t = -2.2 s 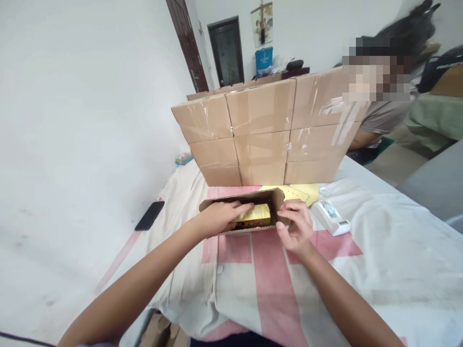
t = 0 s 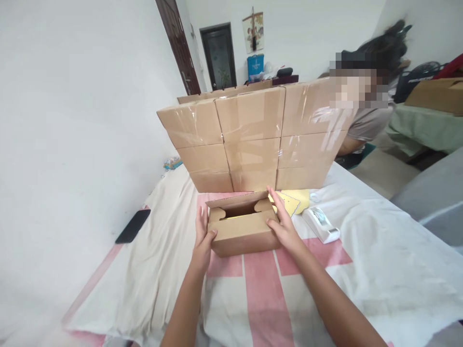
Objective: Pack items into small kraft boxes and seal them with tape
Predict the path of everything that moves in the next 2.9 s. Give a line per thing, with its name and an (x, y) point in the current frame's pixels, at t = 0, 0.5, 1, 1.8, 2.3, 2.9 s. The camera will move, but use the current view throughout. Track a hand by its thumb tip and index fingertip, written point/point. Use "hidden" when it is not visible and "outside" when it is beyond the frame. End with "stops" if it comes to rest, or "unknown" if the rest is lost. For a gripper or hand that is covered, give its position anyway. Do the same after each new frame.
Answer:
small kraft cardboard box: (243, 226) (242, 227) (245, 220) (241, 216) (239, 218) (238, 220)
left hand: (213, 228)/(200, 208) (224, 231)/(228, 218) (249, 235)/(239, 212) (248, 229)/(235, 212) stops
right hand: (268, 218)/(268, 192) (267, 213)/(261, 217) (270, 214)/(263, 213) (332, 225)/(331, 229) unknown

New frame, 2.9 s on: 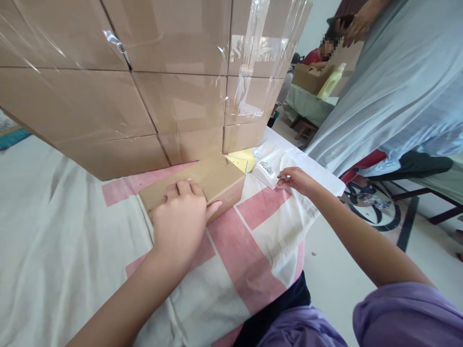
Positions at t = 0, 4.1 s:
right hand: (274, 171)/(285, 175) (283, 180)/(287, 184)

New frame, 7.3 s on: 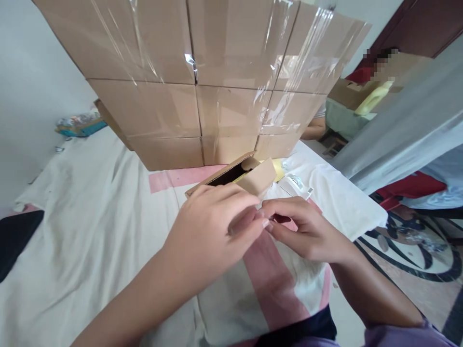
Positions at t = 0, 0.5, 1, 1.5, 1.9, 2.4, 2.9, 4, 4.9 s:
small kraft cardboard box: (233, 181) (231, 194) (232, 188) (231, 189) (230, 191) (231, 188) (230, 189) stops
piece of clear tape: (262, 217) (226, 194) (218, 211) (213, 211) (213, 210) (213, 210) (213, 213) (217, 215) (207, 203)
left hand: (257, 213)/(258, 211) (225, 179)/(229, 185) (222, 179)/(225, 188) (218, 181)/(218, 183) (215, 183)/(216, 181) (221, 175)/(219, 184) (220, 181)/(216, 185) (221, 188)/(218, 189) (226, 187)/(221, 175)
right hand: (265, 222)/(259, 231) (245, 177)/(229, 160) (238, 180)/(224, 167) (236, 182)/(223, 166) (236, 183)/(224, 167) (237, 181)/(223, 168) (236, 180)/(222, 175) stops

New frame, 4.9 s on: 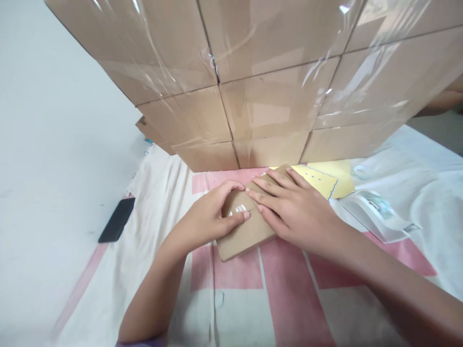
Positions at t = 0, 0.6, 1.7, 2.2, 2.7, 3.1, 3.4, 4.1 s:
small kraft cardboard box: (252, 216) (253, 221) (262, 225) (262, 225) (251, 217) (248, 215) (255, 225) (257, 227)
piece of clear tape: (239, 209) (251, 190) (251, 190) hidden hidden hidden hidden hidden
small blue and white sticker: (219, 299) (219, 299) (263, 259) (283, 248) (312, 230) (296, 223) (300, 227) (298, 233)
left hand: (246, 213)/(244, 194) (202, 249)/(206, 239) (288, 280)/(284, 290) (285, 273)/(273, 252) (227, 220)/(231, 196) (210, 226)/(220, 200) (228, 232)/(236, 208) (233, 230)/(240, 209)
right hand: (260, 203)/(246, 190) (258, 205)/(247, 189) (282, 280)/(273, 275) (301, 261)/(297, 268) (325, 243)/(323, 246) (313, 237)/(298, 226) (311, 242)/(307, 247) (315, 254)/(314, 257)

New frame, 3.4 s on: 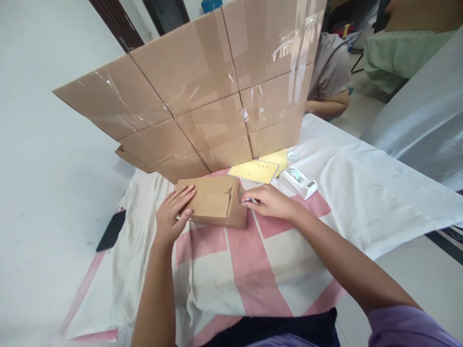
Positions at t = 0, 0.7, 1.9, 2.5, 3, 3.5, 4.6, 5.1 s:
small blue and white sticker: (248, 200) (246, 204) (245, 229) (242, 227) (240, 222) (244, 208) (241, 215) (241, 215)
left hand: (191, 207)/(196, 191) (194, 205)/(199, 192) (239, 225)/(237, 226) (236, 222)/(235, 222) (234, 219)/(234, 219) (224, 208)/(221, 198) (214, 204)/(219, 191) (213, 204)/(219, 191)
right hand: (246, 203)/(245, 208) (245, 208)/(245, 210) (242, 221)/(234, 221) (242, 218)/(239, 221) (238, 213)/(241, 213) (243, 207)/(247, 206) (242, 214)/(246, 212) (242, 212)/(248, 211)

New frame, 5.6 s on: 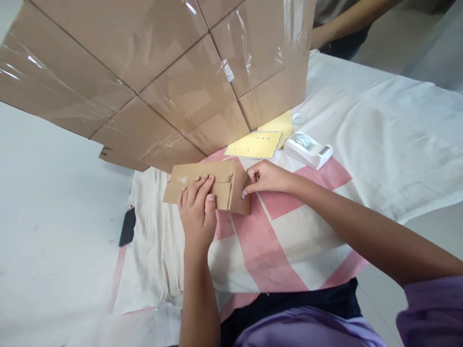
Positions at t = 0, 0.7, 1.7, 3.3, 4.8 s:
small kraft cardboard box: (209, 186) (208, 191) (205, 198) (189, 216) (184, 228)
left hand: (209, 194)/(214, 177) (208, 194)/(215, 178) (210, 198)/(216, 181) (249, 212)/(222, 192) (231, 211)/(225, 193)
right hand: (242, 197)/(253, 185) (242, 197)/(235, 181) (244, 204)/(230, 178) (184, 204)/(186, 208) (198, 219)/(188, 213)

